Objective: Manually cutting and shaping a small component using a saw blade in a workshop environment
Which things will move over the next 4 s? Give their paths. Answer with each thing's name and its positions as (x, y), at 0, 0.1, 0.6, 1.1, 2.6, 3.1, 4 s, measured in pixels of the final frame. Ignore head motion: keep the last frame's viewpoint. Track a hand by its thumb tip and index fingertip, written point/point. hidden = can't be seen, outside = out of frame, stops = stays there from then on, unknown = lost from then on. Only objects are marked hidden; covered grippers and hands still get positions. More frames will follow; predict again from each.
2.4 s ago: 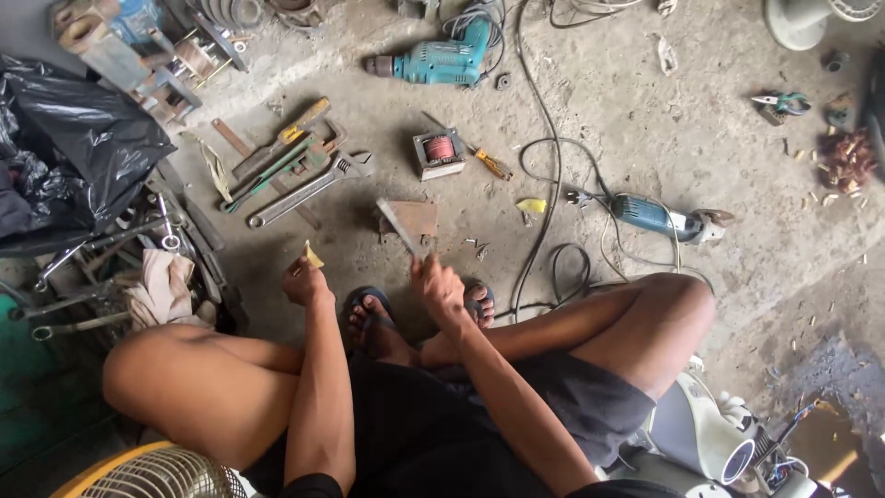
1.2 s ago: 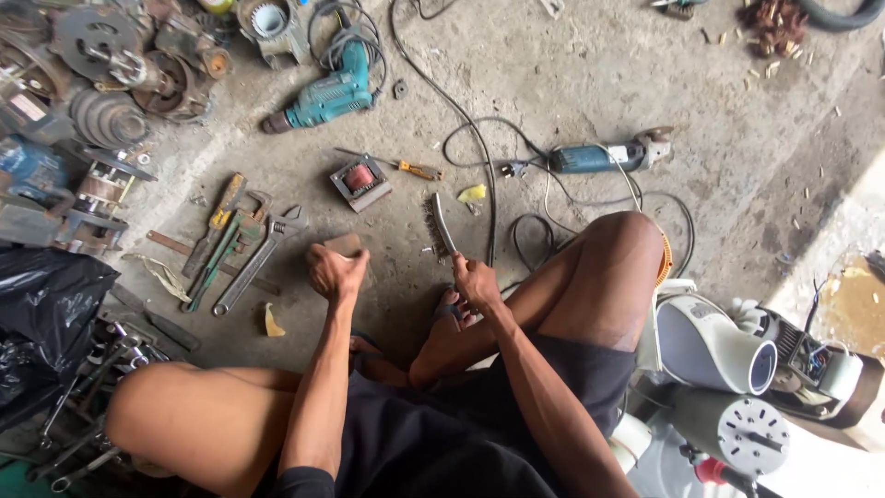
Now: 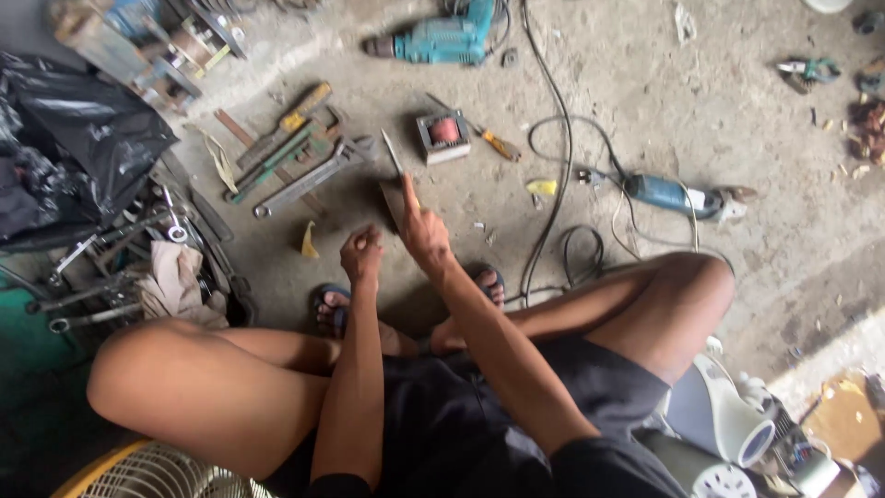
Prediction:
wire brush: (398, 166) (397, 159) (398, 172) (410, 206) (402, 195) (396, 174) (417, 240)
left hand: (377, 231)/(373, 226) (380, 221)/(378, 219) (396, 228)/(390, 217) (397, 235)/(390, 223) (391, 233)/(383, 222) stops
right hand: (415, 222)/(409, 180) (415, 224)/(411, 180) (415, 228)/(411, 187) (428, 257)/(423, 216) (419, 247)/(415, 210) (408, 225)/(405, 189) (429, 283)/(424, 247)

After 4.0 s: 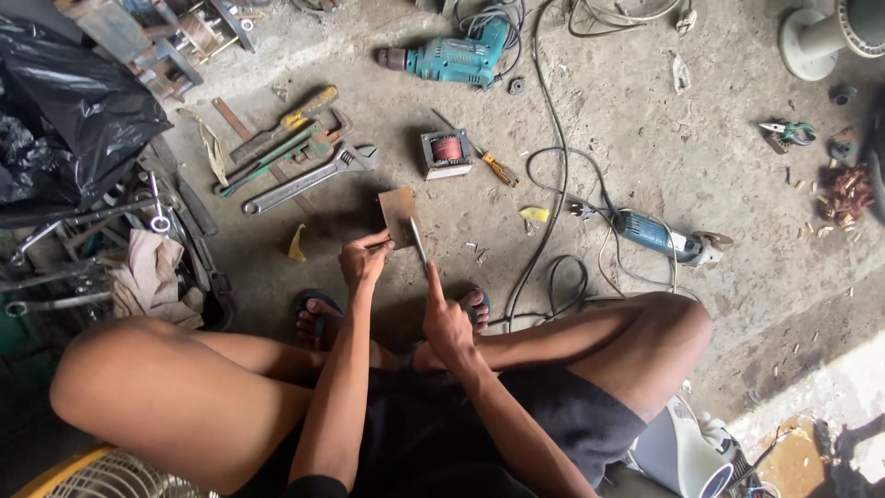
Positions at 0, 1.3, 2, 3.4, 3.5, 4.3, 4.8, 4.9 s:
wire brush: (422, 250) (430, 271) (428, 250) (427, 232) (425, 217) (425, 231) (419, 226) (418, 234)
rusty metal block: (398, 217) (415, 246) (409, 240) (403, 232) (403, 226) (406, 228) stops
left hand: (390, 242)/(384, 230) (403, 277)/(400, 262) (400, 268)/(395, 254) stops
right hand: (431, 296)/(428, 258) (440, 326)/(447, 288) (440, 312)/(442, 268) (437, 287)/(438, 243) (435, 274)/(436, 231) (436, 282)/(439, 247) (428, 275)/(435, 241) (427, 277)/(434, 245)

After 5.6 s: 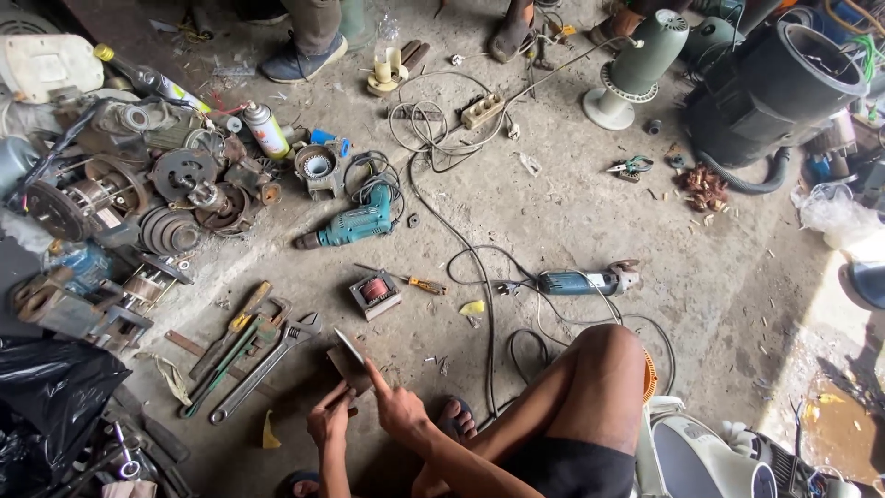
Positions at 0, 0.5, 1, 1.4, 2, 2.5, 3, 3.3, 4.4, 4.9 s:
wire brush: (355, 354) (342, 331) (345, 341) (366, 381) (363, 382) (358, 374) (340, 353) (350, 367) (376, 368) (353, 342)
rusty metal block: (348, 367) (338, 356) (337, 357) (330, 362) (329, 359) (326, 358) (325, 365) (323, 363) (346, 360) (346, 360)
yellowish-brown scrap piece: (270, 433) (270, 433) (270, 433) (270, 433) (270, 433) (270, 433) (270, 433) (270, 433) (274, 405) (284, 413)
left hand: (350, 391)/(343, 382) (348, 387)/(339, 379) (348, 390)/(340, 381) (347, 393)/(338, 384) (346, 392)/(337, 384) (343, 393)/(335, 383) (342, 396)/(334, 387) (340, 394)/(334, 384) (297, 411)/(282, 411) (297, 419)/(281, 424)
right hand: (384, 397)/(373, 358) (363, 375)/(352, 342) (366, 381)/(354, 348) (388, 422)/(378, 387) (386, 425)/(377, 390) (381, 420)/(372, 386) (364, 393)/(354, 361) (369, 411)/(361, 377) (400, 417)/(389, 380) (382, 386)/(367, 351)

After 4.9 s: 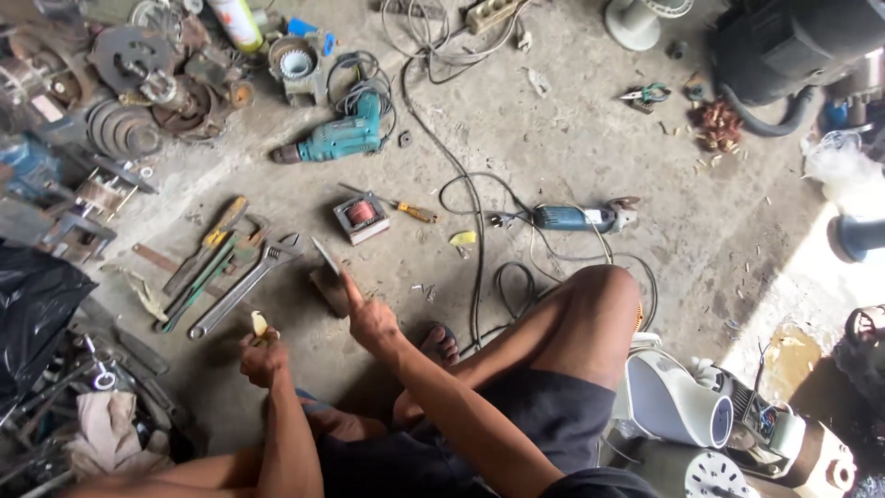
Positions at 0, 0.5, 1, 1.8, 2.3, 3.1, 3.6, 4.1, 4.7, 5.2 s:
wire brush: (332, 264) (323, 264) (330, 290) (414, 284) (416, 284) (415, 281) (417, 282) (408, 286) (411, 292) (421, 292)
rusty metal block: (330, 289) (330, 289) (330, 289) (326, 293) (311, 281) (318, 287) (322, 288) (308, 288) (311, 293) (322, 290)
yellowish-brown scrap piece: (259, 325) (260, 321) (272, 302) (295, 271) (333, 271) (353, 297) (298, 272) (357, 263) (375, 274) (365, 294)
left hand: (272, 334)/(256, 337) (265, 316)/(256, 328) (285, 300)/(271, 307) (306, 275)/(300, 265) (338, 282)/(336, 283) (362, 307)/(360, 309) (297, 272)/(295, 274) (355, 269)/(353, 269) (362, 280)/(364, 278) (352, 306)/(355, 300)
right hand: (362, 310)/(347, 275) (360, 308)/(339, 274) (361, 334)/(346, 299) (425, 316)/(423, 293) (426, 312)/(424, 290) (424, 308)/(422, 288) (424, 310)/(422, 291) (417, 313)/(417, 294) (425, 320)/(418, 299) (436, 325)/(432, 302)

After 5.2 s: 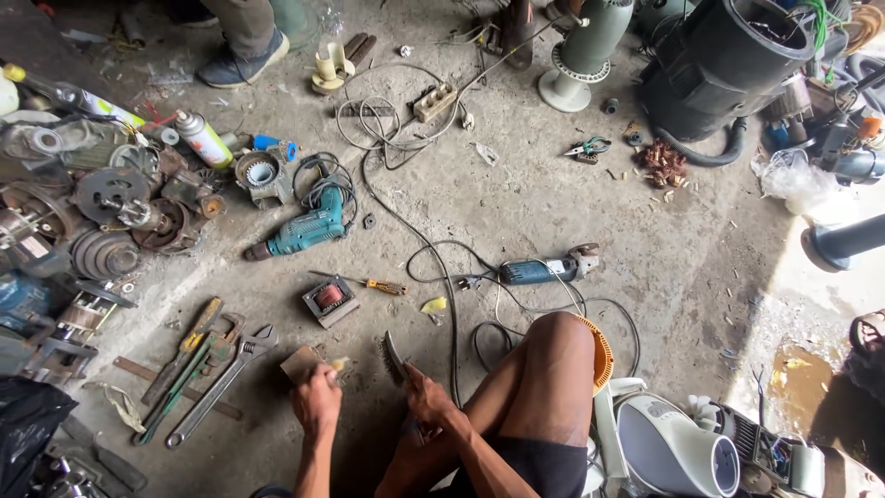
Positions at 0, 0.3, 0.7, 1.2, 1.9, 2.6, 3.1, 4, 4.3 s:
wire brush: (396, 358) (393, 362) (383, 362) (301, 408) (284, 387) (263, 365) (291, 387) (265, 341) (298, 385)
yellowish-brown scrap piece: (337, 367) (324, 338) (287, 351) (158, 372) (67, 407) (78, 400) (66, 407) (84, 409) (96, 402)
left hand: (328, 380)/(332, 373) (320, 340)/(317, 349) (277, 356)/(281, 357) (139, 378)/(144, 376) (41, 416)/(55, 414) (53, 407)/(65, 406) (43, 415)/(56, 413) (61, 415)/(72, 409) (72, 413)/(83, 407)
right hand: (412, 390)/(408, 367) (410, 389)/(404, 369) (395, 388)/(396, 369) (337, 448)/(322, 415) (313, 433)/(298, 397) (295, 405)/(280, 374) (317, 424)/(305, 393) (296, 382)/(285, 353) (324, 428)/(311, 397)

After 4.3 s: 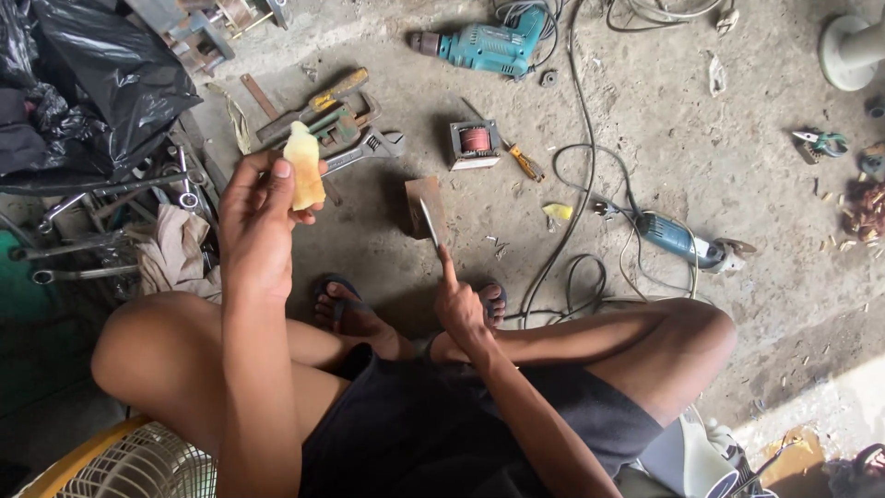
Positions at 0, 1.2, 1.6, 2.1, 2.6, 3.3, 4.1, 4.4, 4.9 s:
wire brush: (431, 230) (426, 235) (423, 189) (422, 150) (421, 186) (417, 155) (438, 225) (427, 154) (430, 196)
yellowish-brown scrap piece: (304, 166) (288, 167) (288, 174) (292, 163) (289, 161) (288, 168) (291, 169) (297, 161) (289, 162)
left hand: (280, 166)/(289, 164) (267, 163)/(276, 165) (265, 168)/(274, 169) (268, 163)/(277, 165) (267, 157)/(276, 162) (266, 160)/(275, 165) (270, 164)/(280, 165) (274, 157)/(283, 162) (263, 157)/(273, 158)
right hand: (443, 284)/(439, 248) (438, 286)/(438, 248) (434, 245)/(433, 207) (432, 216)/(431, 179) (431, 239)/(431, 205) (428, 211)/(430, 175) (448, 279)/(447, 244) (433, 215)/(434, 179) (436, 249)/(437, 211)

